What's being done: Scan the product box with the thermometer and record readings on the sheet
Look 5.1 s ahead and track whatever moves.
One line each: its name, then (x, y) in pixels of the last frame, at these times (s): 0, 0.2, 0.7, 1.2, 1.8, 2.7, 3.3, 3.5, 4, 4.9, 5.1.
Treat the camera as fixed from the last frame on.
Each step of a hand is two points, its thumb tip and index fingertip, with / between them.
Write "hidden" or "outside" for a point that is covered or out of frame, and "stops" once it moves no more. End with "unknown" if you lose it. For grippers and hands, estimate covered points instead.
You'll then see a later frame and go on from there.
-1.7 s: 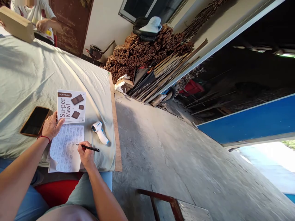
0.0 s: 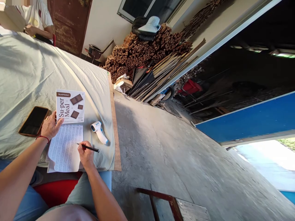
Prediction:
black pen: (88, 147) (88, 147) (90, 148) (89, 147) (82, 138) (73, 139) stops
white and blue infrared thermometer: (100, 133) (100, 133) (100, 133) (100, 133) (100, 133) (87, 128) (77, 124) (76, 125) (75, 128) (91, 131) (99, 136)
right hand: (80, 145)/(79, 147) (80, 145)/(79, 147) (82, 144)/(80, 146) (81, 144)/(80, 147) (88, 136)/(85, 134) unknown

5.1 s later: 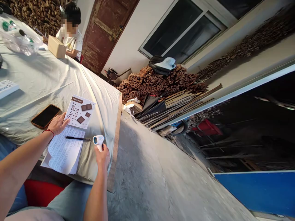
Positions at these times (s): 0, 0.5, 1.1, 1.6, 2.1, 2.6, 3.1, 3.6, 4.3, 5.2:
black pen: (77, 138) (79, 140) (90, 154) (88, 153) (88, 154) (88, 154) (89, 154) (88, 154) (89, 154) (73, 134)
right hand: (97, 147)/(101, 144) (85, 144)/(82, 139) (81, 149)/(80, 148) (81, 149)/(79, 150) (81, 149)/(80, 150) (81, 149)/(80, 150) (82, 149)/(80, 150) (82, 149)/(81, 150) (83, 149)/(81, 151) (95, 147)/(99, 145)

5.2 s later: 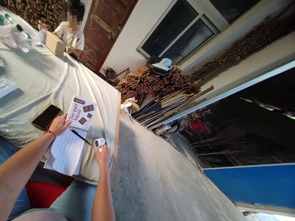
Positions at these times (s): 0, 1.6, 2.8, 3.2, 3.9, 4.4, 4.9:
black pen: (83, 138) (83, 138) (83, 138) (97, 144) (95, 148) (94, 144) (94, 144)
white and blue infrared thermometer: (100, 145) (85, 129) (103, 143) stops
left hand: (71, 121)/(69, 115) (71, 120)/(69, 115) (74, 125)/(70, 115) (69, 131)/(67, 117) (69, 163)/(76, 154) (71, 160)/(78, 153) (71, 160)/(78, 153)
right hand: (97, 147)/(101, 145) (79, 125)/(80, 127) (89, 143)/(87, 139) (92, 147)/(91, 147) (82, 148)/(81, 149) stops

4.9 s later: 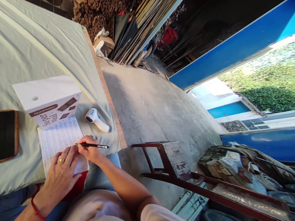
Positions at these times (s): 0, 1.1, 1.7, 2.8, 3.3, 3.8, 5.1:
black pen: (93, 145) (93, 145) (94, 145) (94, 145) (94, 145) (94, 145) (82, 144)
left hand: (77, 166)/(79, 152) (76, 166)/(79, 151) (75, 166)/(79, 151) (77, 166)/(80, 153) (75, 166)/(79, 152) (75, 166)/(80, 152) (52, 122)/(39, 109)
right hand: (78, 145)/(78, 146) (79, 143)/(79, 146) (80, 143)/(80, 146) (80, 144)/(80, 146) (80, 143)/(80, 146) (80, 144)/(80, 146) (86, 135)/(82, 134)

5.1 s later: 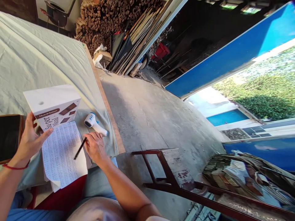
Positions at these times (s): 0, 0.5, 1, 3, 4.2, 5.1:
black pen: (81, 147) (69, 135) hidden (76, 137) (96, 147) (96, 148)
white and blue infrared thermometer: (95, 125) (94, 125) (69, 140) (97, 128) stops
white Super Meal product box: (54, 108) (39, 111) (47, 117) (45, 109) stops
left hand: (55, 124)/(43, 114) (30, 123)/(32, 119) (36, 127)/(39, 126) unknown
right hand: (85, 139)/(81, 138) (93, 131)/(95, 123) (68, 145)/(71, 150) (85, 141)/(83, 142) (81, 147)/(81, 149) (82, 147)/(82, 149)

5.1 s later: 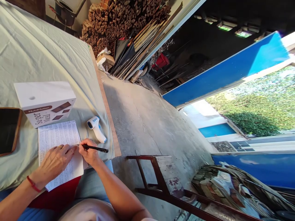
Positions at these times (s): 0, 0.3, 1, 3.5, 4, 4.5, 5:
black pen: (94, 148) (94, 148) (94, 148) (61, 156) stops
white and blue infrared thermometer: (96, 129) (96, 129) (96, 129) (65, 134) (64, 134) (64, 135) (95, 128)
white Super Meal product box: (47, 104) (47, 104) (47, 104) hidden hidden (51, 108) (50, 103)
right hand: (80, 146)/(80, 148) (80, 146)/(80, 147) (81, 145)/(81, 148) (65, 138)/(65, 141) (63, 138)/(64, 140) (64, 138)/(64, 143) (93, 132)/(95, 127)

